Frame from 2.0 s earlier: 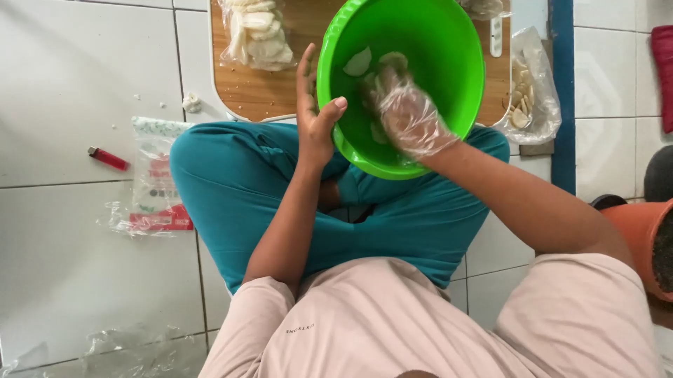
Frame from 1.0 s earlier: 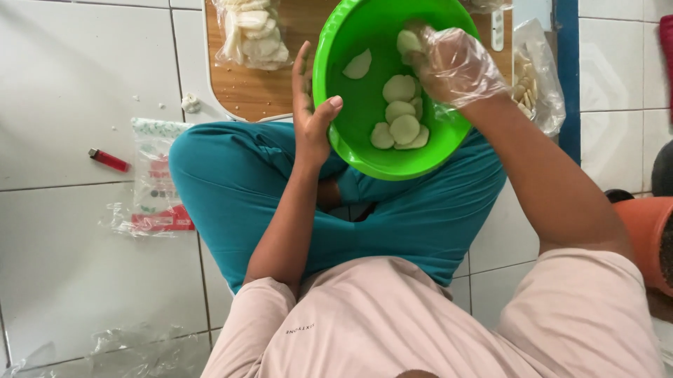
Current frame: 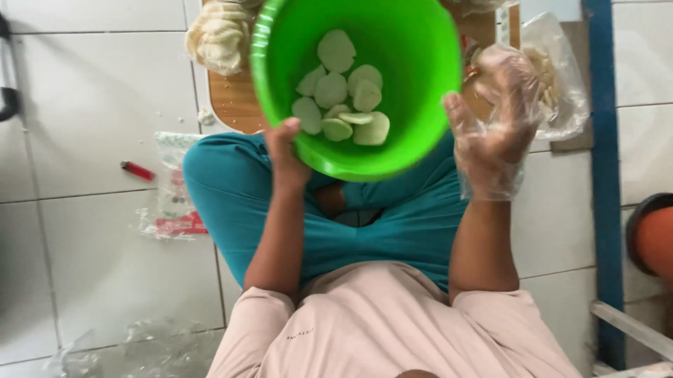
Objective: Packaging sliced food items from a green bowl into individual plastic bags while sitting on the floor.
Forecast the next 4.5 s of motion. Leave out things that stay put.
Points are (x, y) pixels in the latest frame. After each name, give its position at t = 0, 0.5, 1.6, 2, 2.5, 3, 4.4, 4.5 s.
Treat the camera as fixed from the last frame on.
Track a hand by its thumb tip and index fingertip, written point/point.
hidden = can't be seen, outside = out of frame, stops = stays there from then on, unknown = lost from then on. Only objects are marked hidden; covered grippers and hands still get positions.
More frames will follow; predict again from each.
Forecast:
green plastic bowl: (356, 76) (427, 81) (404, 99) (392, 108) (385, 107) (387, 92) (387, 109) (386, 109)
left hand: (291, 127)/(300, 109) (340, 152)/(302, 67) (318, 125)/(316, 99) (315, 132)/(317, 114) (299, 121)/(305, 104) (295, 123)/(293, 101) (295, 123)/(302, 109) (291, 124)/(301, 118)
right hand: (448, 88)/(482, 57) (524, 93)/(533, 77) (505, 104)/(491, 87) (479, 106)/(470, 96) (469, 102)/(463, 93) (492, 98)/(486, 82) (477, 110)/(477, 94) (475, 114)/(477, 92)

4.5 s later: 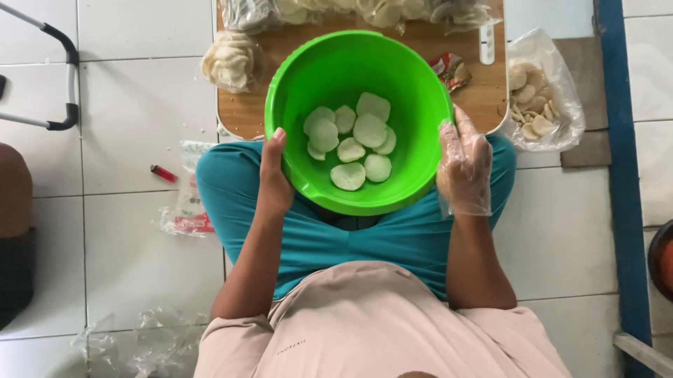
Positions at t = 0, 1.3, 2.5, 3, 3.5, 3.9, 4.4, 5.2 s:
green plastic bowl: (360, 122) (357, 82) (352, 96) (356, 78) (362, 73) (361, 85) stops
left hand: (275, 137)/(287, 131) (267, 141)/(286, 130) (274, 103)/(291, 116) (285, 145)/(272, 133) (273, 123)/(287, 113) (294, 110)/(293, 97) (283, 93)/(299, 103) (281, 124)/(284, 99)
right hand: (442, 126)/(447, 103) (462, 120)/(489, 75) (438, 116)/(448, 82) (454, 120)/(484, 83) (454, 115)/(485, 78) (437, 108)/(456, 72) (442, 120)/(460, 86) (451, 130)/(485, 92)

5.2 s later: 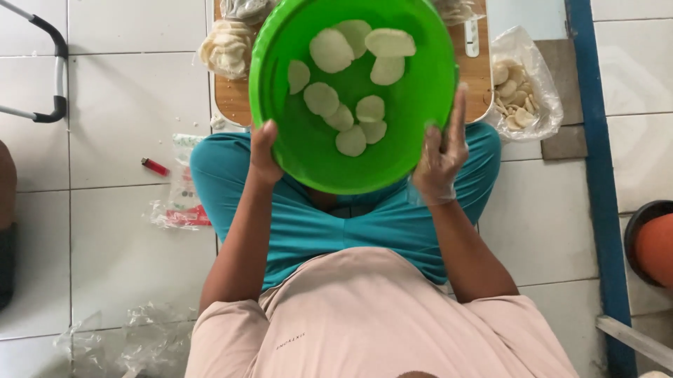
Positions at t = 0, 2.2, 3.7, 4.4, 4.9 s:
green plastic bowl: (353, 88) (334, 94) (332, 92) (335, 94) (337, 96)
left hand: (271, 126)/(274, 101) (287, 136)/(281, 101) (292, 133)/(278, 98) (294, 136)/(281, 97) (289, 134)/(277, 100)
right hand: (435, 127)/(466, 91) (369, 118)/(359, 97) (334, 123)/(326, 93) (352, 113)/(332, 89) (346, 92)/(334, 68)

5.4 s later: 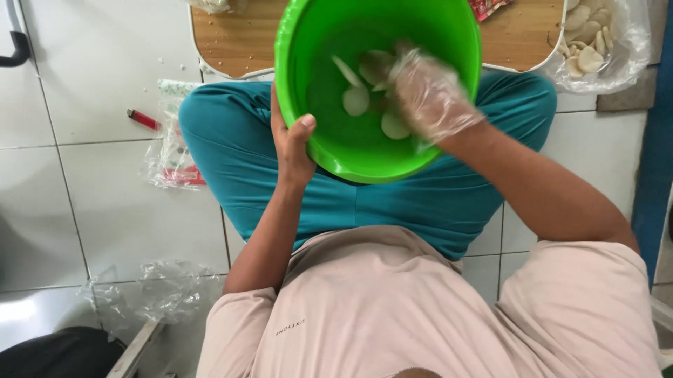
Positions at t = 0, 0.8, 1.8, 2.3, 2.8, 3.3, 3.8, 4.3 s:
green plastic bowl: (379, 80) (367, 63) (408, 31) stops
small clear bag of white slices: (212, 5) (212, 5) (212, 5) (146, 44) (305, 203) (331, 247) (338, 235) (275, 210)
left hand: (310, 123)/(288, 69) (298, 108)/(288, 72) (209, 15)/outside (164, 49)/outside (280, 203)/(265, 143) (279, 202)/(307, 156) (273, 186)/(315, 162) (256, 170)/(278, 123)

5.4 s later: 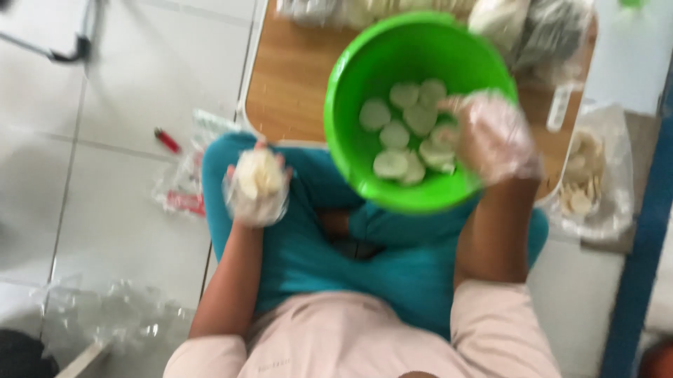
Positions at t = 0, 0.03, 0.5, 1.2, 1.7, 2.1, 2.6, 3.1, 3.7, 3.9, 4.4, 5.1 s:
green plastic bowl: (423, 111) (420, 114) (420, 121) (424, 119) (423, 120) (414, 87) stops
small clear bag of white slices: (259, 184) (252, 187) (236, 182) (242, 182) (243, 185) (242, 184) (247, 160) (303, 166) (330, 203) (328, 200) (321, 201) (305, 193)
round white food slice: hidden hidden hidden hidden hidden hidden (519, 132) (513, 192) (409, 217) (378, 218) (352, 223) hidden
left hand: (223, 174)/(261, 145) (222, 173)/(260, 144) (231, 169)/(252, 152) (219, 182)/(253, 150) (223, 183)/(255, 153) (230, 187)/(254, 162) (261, 194)/(218, 169) (245, 183)/(269, 145) (281, 190)/(292, 153) (273, 187)/(289, 145) (273, 192)/(289, 148) (296, 207)/(273, 150)
right hand: (445, 141)/(447, 110) (442, 140)/(450, 113) (457, 127)/(460, 107) (441, 154)/(451, 119) (451, 151)/(451, 126) (471, 143)/(448, 130) (519, 144)/(522, 132) (522, 220)/(516, 212) (405, 276)/(411, 225) (385, 241)/(387, 227) (365, 223)/(370, 217) (349, 216)/(349, 211)

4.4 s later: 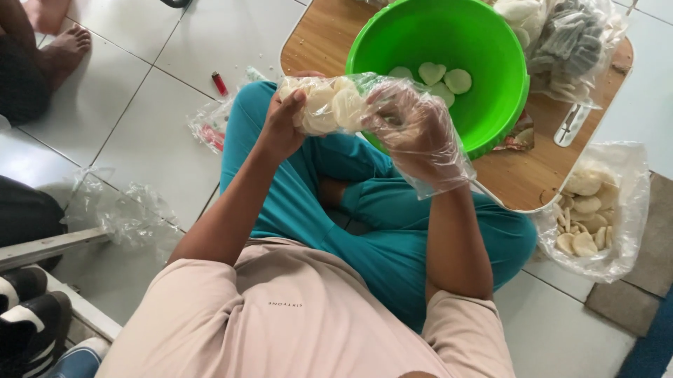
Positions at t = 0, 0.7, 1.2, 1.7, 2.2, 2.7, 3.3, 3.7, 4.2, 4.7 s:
small clear bag of white slices: (331, 105) (320, 93) (294, 112) (262, 88) (283, 81) (320, 121) (297, 112) stops
left hand: (295, 91)/(321, 74) (309, 109)/(308, 65) (274, 128)/(297, 77) (248, 99)/(291, 70) (300, 136)/(298, 72) (314, 151)/(325, 117) (299, 138)/(315, 107) (300, 135)/(316, 106) stops
right hand: (360, 113)/(366, 108) (350, 113)/(351, 108) (300, 127)/(304, 122) (273, 98)/(271, 84) (291, 59)/(293, 49) (372, 62)/(380, 40) (444, 133)/(471, 92) (449, 135)/(468, 101) (438, 130)/(457, 112) (440, 126)/(455, 127)

